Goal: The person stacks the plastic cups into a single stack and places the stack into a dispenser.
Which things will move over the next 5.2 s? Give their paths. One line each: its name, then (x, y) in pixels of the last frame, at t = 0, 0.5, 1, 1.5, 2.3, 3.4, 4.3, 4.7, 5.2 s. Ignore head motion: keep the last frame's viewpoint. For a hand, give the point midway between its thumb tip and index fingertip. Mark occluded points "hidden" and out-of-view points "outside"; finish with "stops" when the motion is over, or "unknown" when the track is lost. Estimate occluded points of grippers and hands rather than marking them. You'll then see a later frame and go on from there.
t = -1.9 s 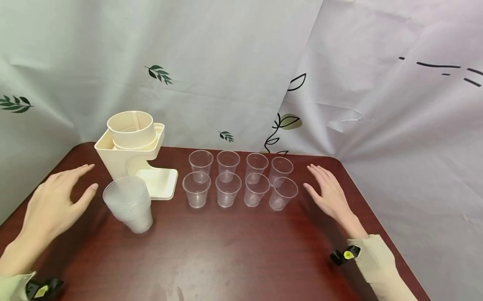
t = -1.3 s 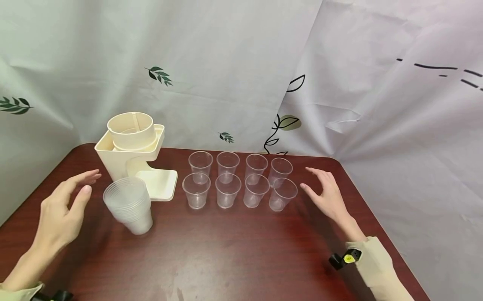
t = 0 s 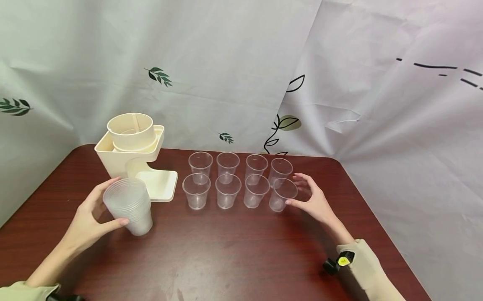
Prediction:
clear plastic cup: (282, 194) (282, 194) (282, 194) (283, 195) (285, 191) (291, 183) (288, 175) (285, 172) (274, 170)
right hand: (289, 189) (285, 190) (282, 191) (281, 192) (282, 189) (288, 178) (285, 170) (282, 167) (270, 164)

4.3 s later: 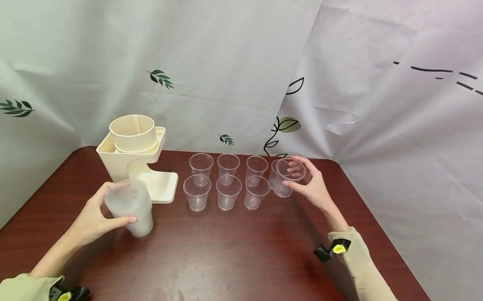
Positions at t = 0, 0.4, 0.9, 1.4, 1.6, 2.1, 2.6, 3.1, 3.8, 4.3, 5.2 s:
clear plastic cup: (288, 176) (285, 174) (275, 172) (264, 170) (261, 169) (252, 166) (243, 163) (232, 160) (220, 159) (206, 157) (177, 154)
right hand: (286, 171) (282, 168) (271, 165) (260, 164) (257, 163) (248, 160) (238, 156) (227, 153) (213, 151) (200, 148) (169, 146)

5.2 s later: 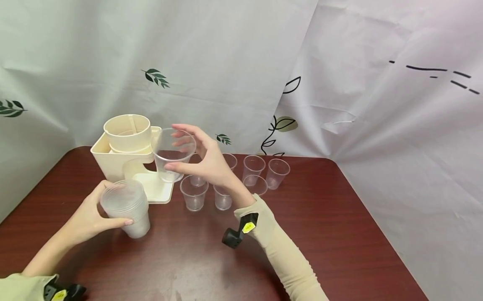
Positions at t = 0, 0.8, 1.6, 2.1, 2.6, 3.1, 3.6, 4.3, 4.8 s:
clear plastic cup: (174, 154) (150, 160) (125, 167) (120, 175) (120, 180) (119, 186) (120, 191) (121, 194) (122, 198)
right hand: (165, 146) (138, 151) (118, 161) (112, 168) (116, 171) (113, 176) (115, 178) (116, 184) (118, 187)

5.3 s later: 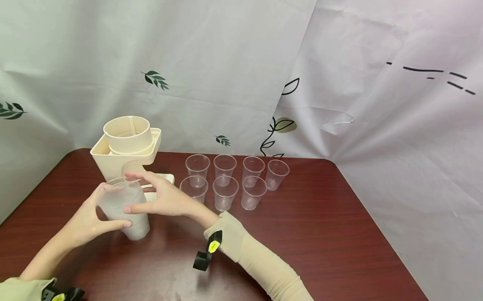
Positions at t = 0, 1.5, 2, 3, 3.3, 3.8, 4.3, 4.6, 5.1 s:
right hand: (118, 192) (121, 195) (130, 189) (161, 176) (168, 175) (184, 170) (203, 165) (215, 163) (231, 163)

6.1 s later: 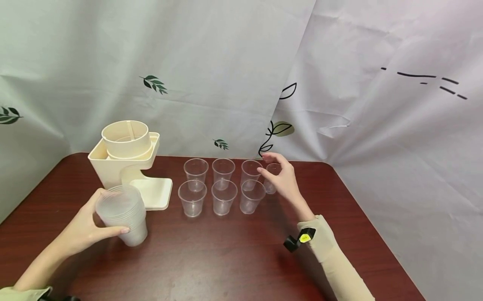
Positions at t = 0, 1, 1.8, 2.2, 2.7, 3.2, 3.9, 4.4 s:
right hand: (258, 162) (277, 164) (276, 170) (274, 172) stops

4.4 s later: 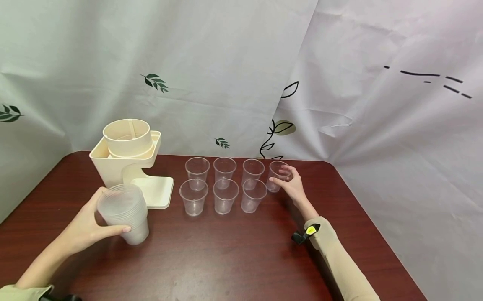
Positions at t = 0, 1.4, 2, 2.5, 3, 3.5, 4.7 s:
clear plastic cup: (278, 176) (280, 168) (280, 163) (276, 160) (269, 158) (259, 154) (229, 158)
right hand: (274, 173) (277, 163) (277, 158) (272, 155) (265, 154) (254, 151) (222, 156)

